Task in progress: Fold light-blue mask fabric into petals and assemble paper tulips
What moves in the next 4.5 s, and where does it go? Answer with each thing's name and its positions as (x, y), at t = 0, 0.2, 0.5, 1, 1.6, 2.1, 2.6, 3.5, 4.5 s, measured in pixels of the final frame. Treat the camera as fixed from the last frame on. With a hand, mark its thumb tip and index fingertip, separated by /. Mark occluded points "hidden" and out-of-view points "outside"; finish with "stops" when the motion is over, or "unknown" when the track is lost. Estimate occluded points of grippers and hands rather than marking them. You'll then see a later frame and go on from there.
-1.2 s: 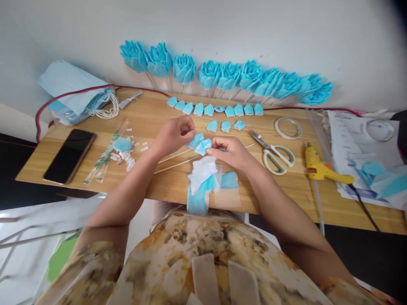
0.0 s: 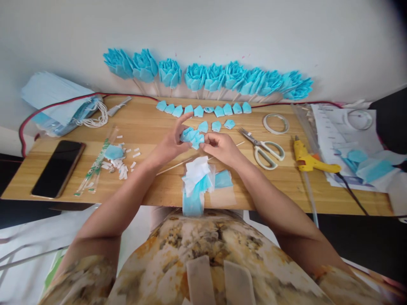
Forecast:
strip of joined blue petals: (191, 136) (191, 137) (189, 136) (200, 136) (200, 135) (199, 137) (202, 143) (196, 132) (192, 120)
left hand: (200, 146)/(195, 115) (199, 144)/(194, 114) (199, 141)/(190, 109) (207, 146)/(199, 112) (204, 144)/(198, 120) (201, 145)/(196, 123) (205, 149)/(201, 125) (195, 138)/(190, 118) (183, 127)/(170, 105)
right hand: (200, 146)/(210, 149) (199, 146)/(209, 150) (203, 140)/(197, 132) (201, 142)/(199, 121) (202, 141)/(200, 121) (202, 143)/(197, 124) (203, 141)/(199, 123) (200, 142)/(198, 121) (198, 119)/(194, 107)

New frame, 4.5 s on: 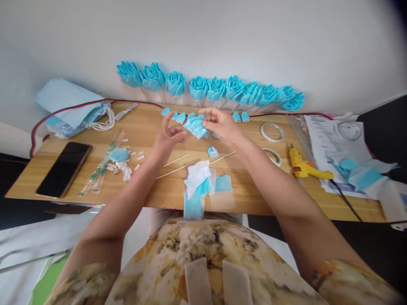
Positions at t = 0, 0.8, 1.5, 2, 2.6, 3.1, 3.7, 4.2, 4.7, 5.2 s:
strip of joined blue petals: (196, 126) (178, 134) stops
folded blue fabric petal: (216, 136) (216, 136) (215, 125) (192, 135) (196, 140) (194, 141) (196, 143) (192, 144) (192, 142) (199, 138)
left hand: (186, 133)/(175, 112) (174, 128)/(170, 115) (183, 132)/(184, 126) (193, 135)/(188, 142) (198, 136)/(193, 142) (198, 147)/(193, 145) (203, 146)/(197, 147) (197, 140)/(192, 142) (197, 139)/(191, 140) (197, 145)/(194, 145)
right hand: (201, 126)/(197, 115) (228, 124)/(222, 122) (220, 130)/(219, 131) (201, 139)/(200, 138) (200, 144)/(195, 131) (200, 142)/(196, 135) (202, 143)/(198, 134) (200, 142)/(199, 133) (199, 144)/(197, 130) (202, 142)/(200, 128)

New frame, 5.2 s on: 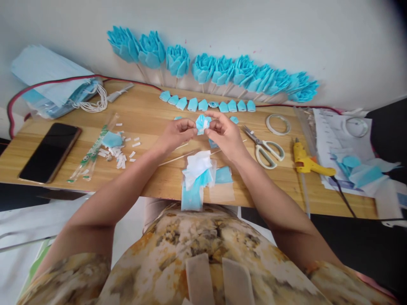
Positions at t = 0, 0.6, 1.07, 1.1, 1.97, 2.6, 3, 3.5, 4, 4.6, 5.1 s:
right hand: (205, 131)/(203, 115) (205, 132)/(201, 133) (204, 132)/(202, 134) (204, 132)/(202, 135) (204, 133)/(201, 137) (203, 135)/(210, 137) stops

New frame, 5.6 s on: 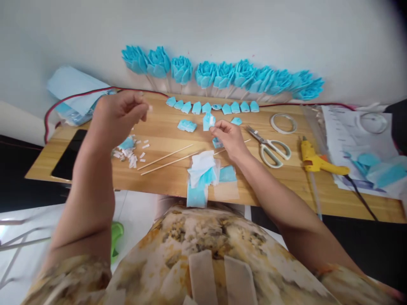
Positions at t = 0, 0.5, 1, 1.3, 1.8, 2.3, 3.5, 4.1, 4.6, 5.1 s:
folded blue fabric petal: (209, 122) (205, 124) (204, 125) (204, 126) (204, 124) (201, 136) (208, 121) stops
left hand: (144, 110)/(145, 116) (125, 138)/(128, 137) (127, 138)/(124, 138) (127, 136)/(129, 139) (201, 122)/(197, 131) (203, 132)/(200, 136) (204, 126)/(207, 128) (204, 127)/(206, 129) (204, 128)/(206, 130) (201, 130)/(204, 131)

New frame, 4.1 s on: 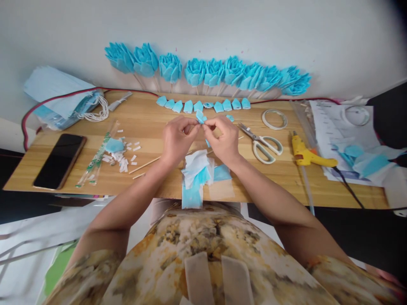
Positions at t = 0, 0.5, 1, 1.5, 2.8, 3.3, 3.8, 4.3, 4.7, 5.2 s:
strip of joined blue petals: (174, 125) (174, 125) (174, 125) (174, 125) (174, 125) (179, 122) (182, 122) (183, 125) (184, 126) (189, 129)
folded blue fabric petal: (201, 118) (201, 117) (202, 118) (203, 117) (204, 115) (200, 122) (193, 135) stops
left hand: (197, 126)/(199, 128) (197, 127)/(198, 129) (194, 129)/(197, 130) (188, 122)/(189, 126) (168, 113)/(166, 119) (177, 115)/(176, 118) (181, 115)/(179, 116) (184, 116)/(181, 118) (191, 111)/(186, 118) (194, 134)/(197, 117)
right hand: (205, 125)/(203, 131) (205, 126)/(204, 132) (205, 127)/(204, 133) (210, 118)/(211, 124) (209, 118)/(212, 124) (207, 123)/(208, 128) (200, 134)/(204, 139) stops

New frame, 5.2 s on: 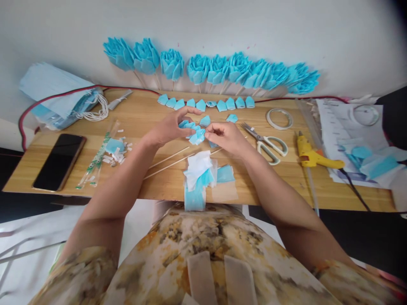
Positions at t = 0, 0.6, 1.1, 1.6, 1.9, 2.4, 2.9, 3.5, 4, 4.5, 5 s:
strip of joined blue petals: (192, 130) (195, 133) (204, 116) (203, 119) (202, 120) (201, 117) (190, 138) stops
folded blue fabric petal: (205, 120) hidden hidden hidden hidden hidden hidden (204, 121) (207, 109) (203, 130) (205, 125)
left hand: (196, 135)/(200, 116) (198, 136)/(205, 116) (209, 131)/(202, 128) (204, 131)/(198, 133) (205, 135)/(199, 134) (202, 130)/(197, 132) (169, 109)/(175, 99) (184, 109)/(183, 114) (202, 118)/(197, 128) (204, 131)/(195, 136) (207, 131)/(203, 131)
right hand: (205, 135)/(209, 140) (202, 134)/(198, 123) (211, 116)/(210, 107) (207, 124)/(206, 109) (208, 126)/(206, 108) (211, 122)/(209, 107) (200, 117)/(194, 112) (210, 127)/(208, 123) (209, 117)/(214, 118) (208, 127)/(203, 123) (209, 127)/(209, 123)

